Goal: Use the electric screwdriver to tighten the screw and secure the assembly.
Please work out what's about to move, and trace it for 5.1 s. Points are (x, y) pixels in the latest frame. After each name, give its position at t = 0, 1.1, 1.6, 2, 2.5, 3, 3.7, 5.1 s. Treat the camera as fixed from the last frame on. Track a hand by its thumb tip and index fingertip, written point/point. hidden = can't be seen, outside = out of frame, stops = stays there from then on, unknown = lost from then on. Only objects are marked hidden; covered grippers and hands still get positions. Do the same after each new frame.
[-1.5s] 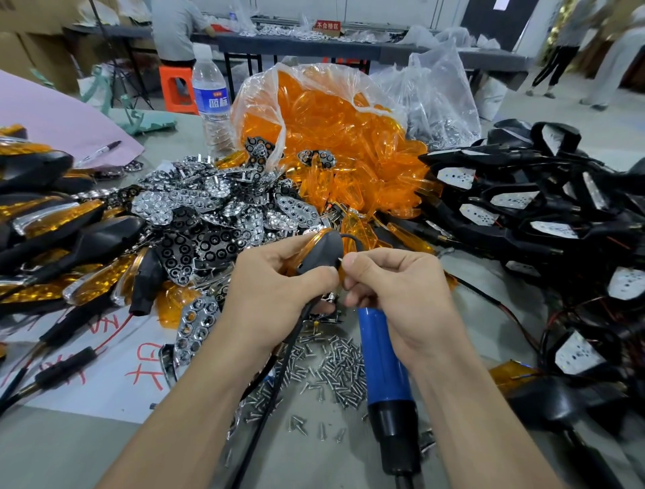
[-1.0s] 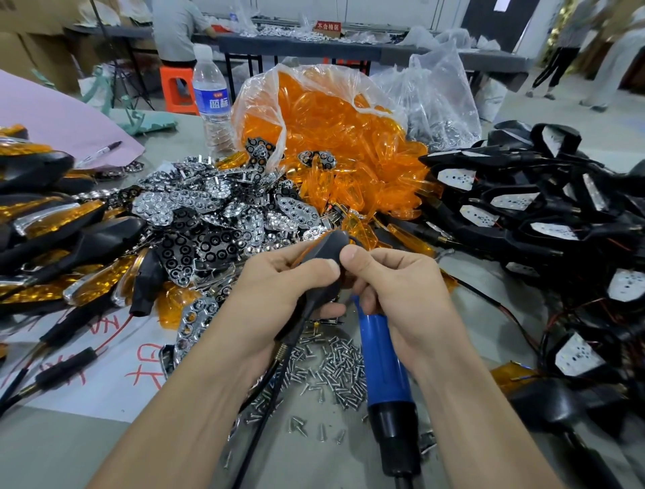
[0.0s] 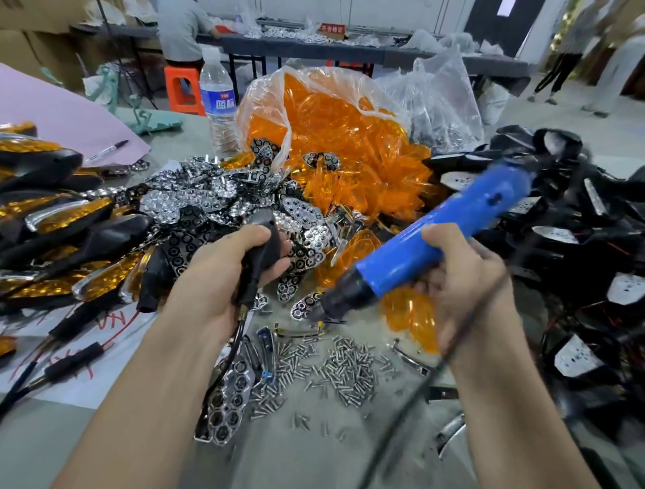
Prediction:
black turn signal light with amber lens: (259, 249) (267, 249) (274, 238) (270, 237) (266, 236) (263, 233) (263, 237) (265, 239)
blue electric screwdriver: (423, 245) (457, 237) (465, 236) (448, 239) (441, 240) (436, 241) (435, 245) (449, 242)
left hand: (265, 233)/(276, 237) (279, 241)/(273, 233) (288, 244)/(277, 233) (287, 250)/(273, 240) (283, 250)/(267, 235) (279, 241)/(265, 229) (295, 253)/(271, 228) (289, 254)/(288, 231)
right hand: (415, 234)/(416, 240) (438, 230)/(443, 211) (439, 230)/(454, 210) (419, 239)/(433, 217) (412, 243)/(422, 220) (406, 243)/(417, 227) (405, 240)/(414, 223) (383, 248)/(402, 225)

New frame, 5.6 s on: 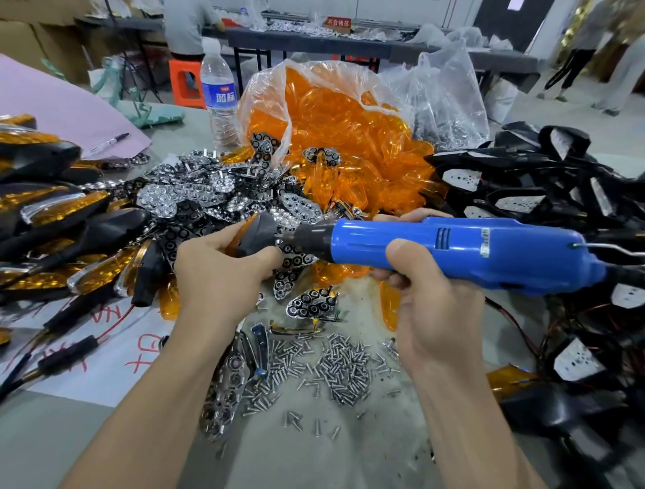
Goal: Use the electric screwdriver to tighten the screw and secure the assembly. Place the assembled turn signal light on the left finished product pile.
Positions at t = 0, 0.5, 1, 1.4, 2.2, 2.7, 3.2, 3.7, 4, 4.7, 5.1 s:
black turn signal light with amber lens: (255, 237) (262, 240) (256, 238) (221, 218) (266, 241) (295, 256) (326, 263) (331, 258) (335, 253) (340, 249) (341, 254)
blue electric screwdriver: (443, 250) (448, 253) (433, 257) (440, 244) (403, 307) (378, 348) (364, 357) stops
left hand: (280, 251)/(275, 224) (283, 263)/(286, 235) (282, 249)/(281, 224) (253, 232)/(237, 214) unknown
right hand: (389, 248)/(400, 230) (408, 250)/(410, 234) (402, 250)/(401, 244) (416, 229)/(417, 218) unknown

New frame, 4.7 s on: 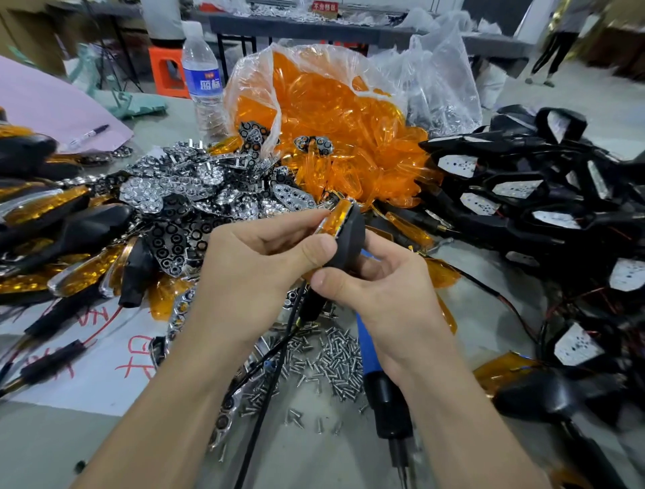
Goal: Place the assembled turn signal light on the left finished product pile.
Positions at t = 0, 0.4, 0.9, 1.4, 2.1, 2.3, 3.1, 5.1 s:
black turn signal light with amber lens: (341, 240) (342, 245) (339, 247) (332, 239) (346, 250) (349, 255) (324, 261) (321, 258)
left hand: (332, 245)/(330, 215) (336, 249)/(331, 216) (327, 252)/(326, 220) (319, 242)/(315, 213) (342, 257)/(338, 220) (327, 237)/(327, 214) (309, 227)/(332, 243) (286, 213)/(301, 229)
right hand: (307, 281)/(314, 232) (312, 280)/(318, 237) (307, 276)/(316, 234) (304, 267)/(309, 231) (298, 273)/(323, 245) (312, 291)/(324, 248) (304, 266)/(300, 264) (310, 262)/(302, 241)

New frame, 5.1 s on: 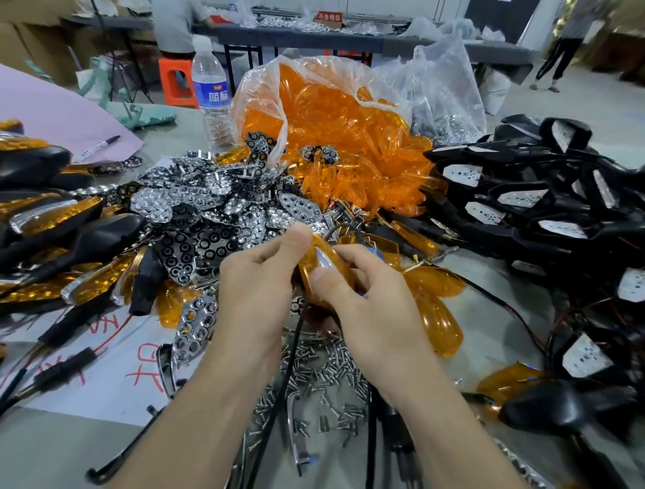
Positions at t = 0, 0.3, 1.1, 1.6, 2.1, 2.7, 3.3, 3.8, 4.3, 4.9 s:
black turn signal light with amber lens: (326, 270) (328, 264) (328, 263) (328, 266) (315, 273) (315, 273) (317, 272) (313, 275) (317, 274) (328, 255)
left hand: (291, 226)/(305, 241) (317, 253)/(335, 230) (313, 262)/(328, 230) (312, 260)/(331, 235) (281, 230)/(305, 235) (287, 225)/(314, 229) (302, 222)/(342, 241) (290, 219)/(321, 242) (293, 220)/(328, 253) (324, 266)/(330, 223)
right hand: (315, 275)/(307, 254) (326, 263)/(316, 253) (328, 282)/(326, 234) (317, 291)/(323, 235) (286, 290)/(306, 233) (312, 284)/(301, 305) (304, 289)/(311, 307) (316, 270)/(312, 302) (293, 284)/(293, 290) (345, 251)/(323, 254)

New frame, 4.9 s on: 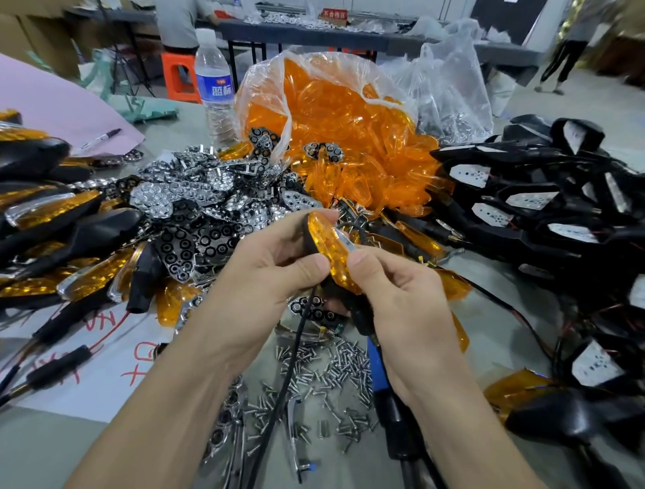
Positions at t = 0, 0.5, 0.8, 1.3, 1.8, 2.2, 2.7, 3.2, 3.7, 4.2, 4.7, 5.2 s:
black turn signal light with amber lens: (334, 254) (336, 249) (332, 256) (332, 266) (335, 277) (331, 274) (401, 238) (379, 264) (380, 260) (393, 249) (352, 255) (333, 264)
left hand: (330, 265)/(336, 221) (336, 258)/(334, 213) (336, 272)/(332, 220) (334, 257)/(344, 226) (321, 237)/(347, 233) (316, 220)/(327, 206) (377, 310)/(380, 225) (368, 295)/(388, 232) (390, 284)/(391, 227) (326, 251)/(302, 218) (330, 228)/(358, 218) (328, 249)/(362, 242)
right hand: (352, 250)/(329, 253) (331, 277)/(337, 240) (324, 295)/(333, 245) (336, 268)/(333, 256) (334, 268)/(327, 245) (337, 257)/(314, 274) (421, 231)/(389, 225) (403, 247)/(361, 247) (399, 245)/(362, 232) (390, 258)/(410, 251) (326, 286)/(341, 237) (295, 299)/(325, 220)

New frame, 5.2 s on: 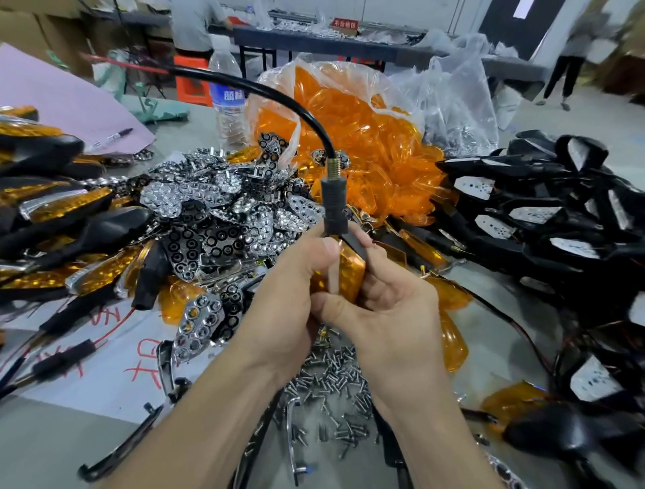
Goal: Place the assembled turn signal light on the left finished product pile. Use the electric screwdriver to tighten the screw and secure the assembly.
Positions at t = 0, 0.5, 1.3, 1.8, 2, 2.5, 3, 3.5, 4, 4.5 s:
black turn signal light with amber lens: (343, 267) (342, 269) (339, 254) (256, 210) (228, 202) (165, 217) (193, 220) (283, 250) (277, 249) (270, 247)
blue electric screwdriver: (387, 434) (387, 434) (387, 434) (383, 351) (402, 335) (437, 258) (438, 263) (444, 264) (469, 256) (476, 256)
left hand: (338, 253)/(371, 247) (339, 250)/(364, 240) (369, 276)/(349, 217) (267, 215)/(272, 210) (227, 206)/(247, 201) (153, 192)/(193, 208) (221, 232)/(207, 234) (290, 272)/(291, 260) (296, 258)/(287, 258) (292, 260)/(283, 261)
right hand: (303, 300)/(337, 224) (313, 278)/(328, 221) (374, 252)/(359, 229) (338, 324)/(392, 305) (366, 306)/(391, 315) (441, 244)/(420, 226) (427, 251)/(420, 239) (419, 264)/(426, 233) (412, 268)/(441, 222) (423, 265)/(454, 217)

